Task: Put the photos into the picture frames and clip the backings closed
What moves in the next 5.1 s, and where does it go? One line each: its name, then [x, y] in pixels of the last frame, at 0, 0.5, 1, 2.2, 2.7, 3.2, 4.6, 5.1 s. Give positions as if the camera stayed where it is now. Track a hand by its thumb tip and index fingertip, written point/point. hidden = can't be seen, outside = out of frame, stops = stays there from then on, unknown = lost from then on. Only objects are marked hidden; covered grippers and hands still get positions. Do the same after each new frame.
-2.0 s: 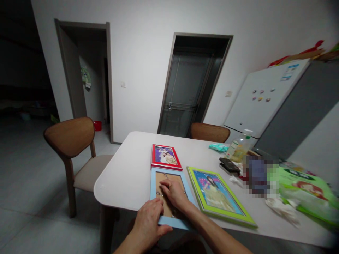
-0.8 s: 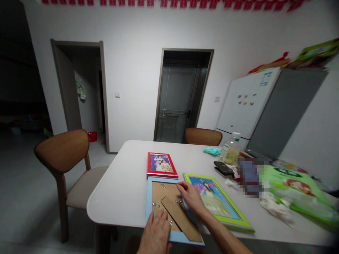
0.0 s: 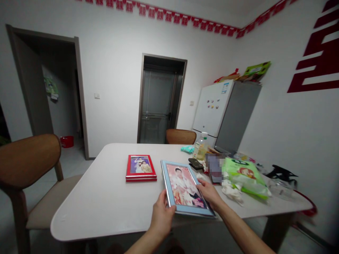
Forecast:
larger red picture frame: [141, 165] [141, 165] [139, 169] [140, 211] [139, 211] [135, 208] stops
left hand: [172, 205]/[169, 188] [160, 201]/[155, 187] [133, 188]/[132, 188] [152, 244]/[157, 233] outside/[133, 234] [133, 251]/[133, 227] outside/[133, 228] [132, 250]/[131, 215]
right hand: [195, 186]/[192, 180] [179, 179]/[177, 173] [139, 183]/[137, 179] [158, 209]/[156, 197] [153, 201]/[150, 203] [144, 227]/[138, 226] [139, 199]/[139, 194] [145, 210]/[144, 206]

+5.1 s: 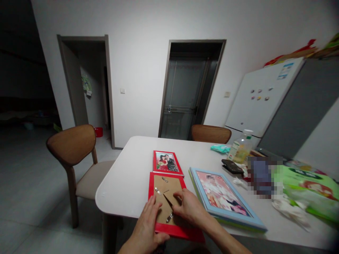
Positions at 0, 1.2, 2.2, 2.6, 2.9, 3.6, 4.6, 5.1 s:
larger brown backing board: [169, 200] [134, 194] [126, 187] stops
purple wedding photo with cream back: hidden [171, 201] [145, 197] [146, 197] [147, 196] [169, 192] [172, 200] [170, 203]
left hand: [164, 237]/[161, 205] [136, 202]/[138, 188] [131, 203]/[129, 191] [131, 208]/[133, 198] [145, 221]/[150, 200] [157, 195]/[154, 182] [162, 224]/[166, 210] [149, 225]/[154, 203]
right hand: [176, 204]/[173, 200] [187, 196]/[188, 181] [187, 199]/[184, 193] [181, 197]/[179, 188] [161, 196]/[162, 183] [178, 189]/[175, 178] [182, 191]/[176, 185] [174, 192]/[173, 188]

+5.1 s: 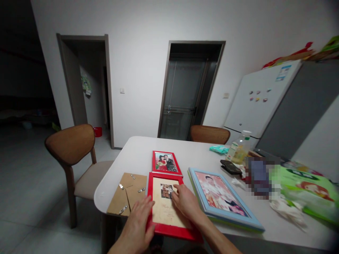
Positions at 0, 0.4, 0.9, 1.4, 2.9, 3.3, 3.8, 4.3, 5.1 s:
larger red picture frame: [171, 203] [171, 203] [171, 203] [169, 202] [168, 201] [167, 201] [167, 201] [167, 201] [198, 187]
larger brown backing board: [129, 194] [130, 192] [167, 200] [167, 199] [166, 198] [166, 199] [167, 201] [166, 201] hidden
left hand: [147, 224]/[153, 202] [118, 212]/[122, 199] [160, 223]/[162, 208] [167, 233]/[165, 214] [167, 237]/[163, 212] [166, 239]/[163, 213] [166, 238]/[163, 214] [166, 238]/[162, 208] [195, 213]/[185, 196]
right hand: [172, 192]/[171, 187] [130, 213]/[133, 198] [180, 218]/[172, 204] [179, 218]/[174, 206] [171, 212]/[164, 211] [159, 194]/[154, 196] [162, 188]/[157, 185] [164, 177]/[165, 179] [190, 193]/[180, 191]

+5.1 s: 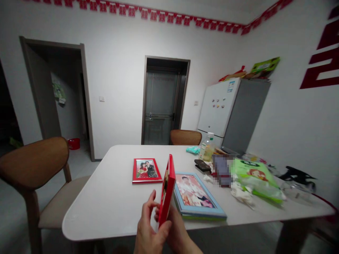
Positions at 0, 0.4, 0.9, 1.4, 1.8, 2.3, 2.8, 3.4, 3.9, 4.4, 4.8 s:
larger red picture frame: [168, 190] [194, 187] [191, 191] [194, 193] stops
smaller red picture frame: [146, 170] [146, 170] [146, 170] [144, 181] [138, 203] [138, 192] [139, 203] [140, 203] stops
smaller brown backing board: hidden hidden hidden hidden hidden [134, 191] [134, 201] [134, 199] [136, 203] [134, 203] [133, 204]
left hand: [166, 217]/[158, 202] [186, 206]/[179, 184] [166, 196]/[161, 183] [142, 202]/[140, 190] [145, 235]/[150, 217] [128, 204]/[121, 188] [125, 233]/[123, 211] [132, 236]/[134, 219] [132, 238]/[133, 219] [131, 237]/[132, 212] [131, 238]/[133, 218]
right hand: [165, 199]/[157, 198] [207, 182]/[203, 178] [196, 182]/[193, 177] [156, 196]/[156, 185] [159, 207]/[160, 195] [140, 206]/[141, 192] [141, 223]/[136, 216] [139, 213]/[135, 212] [152, 196]/[150, 198] [133, 198]/[131, 199] [135, 188]/[135, 188]

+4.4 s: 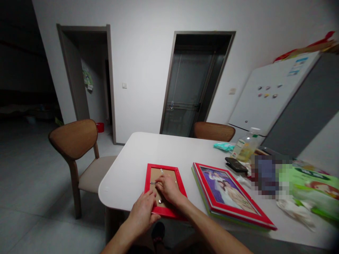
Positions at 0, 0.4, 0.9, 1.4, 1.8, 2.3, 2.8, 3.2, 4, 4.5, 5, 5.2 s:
smaller red picture frame: [165, 190] [165, 191] [166, 191] [169, 192] [169, 193] [170, 191] [171, 188] [172, 194] stops
smaller brown backing board: [164, 188] [163, 189] [164, 189] [167, 187] [145, 180] [131, 188] [127, 187] stops
red-dress couple photo with white back: hidden hidden hidden hidden [173, 183] [173, 183] [170, 181] [146, 184] [149, 188] [150, 174] [170, 186] [177, 190]
left hand: [157, 217]/[157, 195] [158, 218]/[159, 200] [157, 218]/[159, 203] [159, 211]/[156, 189] [133, 182]/[133, 175] [121, 188]/[121, 178] [179, 201]/[184, 184] [135, 188]/[129, 175] [141, 206]/[147, 188] [142, 187]/[147, 176] [153, 192]/[148, 179] [158, 205]/[159, 189]
right hand: [158, 183]/[155, 183] [159, 174]/[159, 174] [164, 177]/[163, 172] [171, 190]/[169, 185] [161, 183]/[160, 175] [186, 189]/[186, 177] [182, 181]/[185, 167] [189, 190]/[188, 178] [169, 188]/[168, 178] [161, 175]/[161, 169] unknown

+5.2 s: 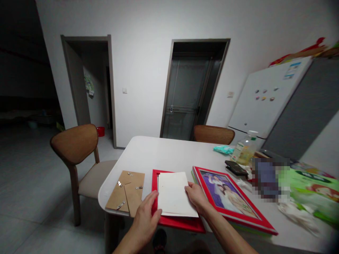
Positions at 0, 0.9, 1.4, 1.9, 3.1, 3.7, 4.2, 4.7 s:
smaller brown backing board: [127, 192] [127, 192] [123, 189] [129, 192] [168, 193] [174, 195] [171, 195] [169, 196]
red-dress couple photo with white back: [175, 194] [172, 193] [168, 192] [170, 194] hidden hidden hidden hidden
left hand: [157, 210]/[158, 193] [163, 223]/[167, 208] [137, 219]/[140, 198] [120, 212]/[123, 205] [166, 213]/[168, 209] [165, 224]/[165, 208] [165, 223]/[165, 206] [165, 224]/[164, 204]
right hand: [185, 188]/[178, 183] [179, 187]/[181, 186] [163, 190]/[164, 183] [156, 194]/[156, 186] [183, 208]/[176, 198] [180, 194]/[179, 193] [181, 190]/[178, 192] [182, 195]/[178, 194]

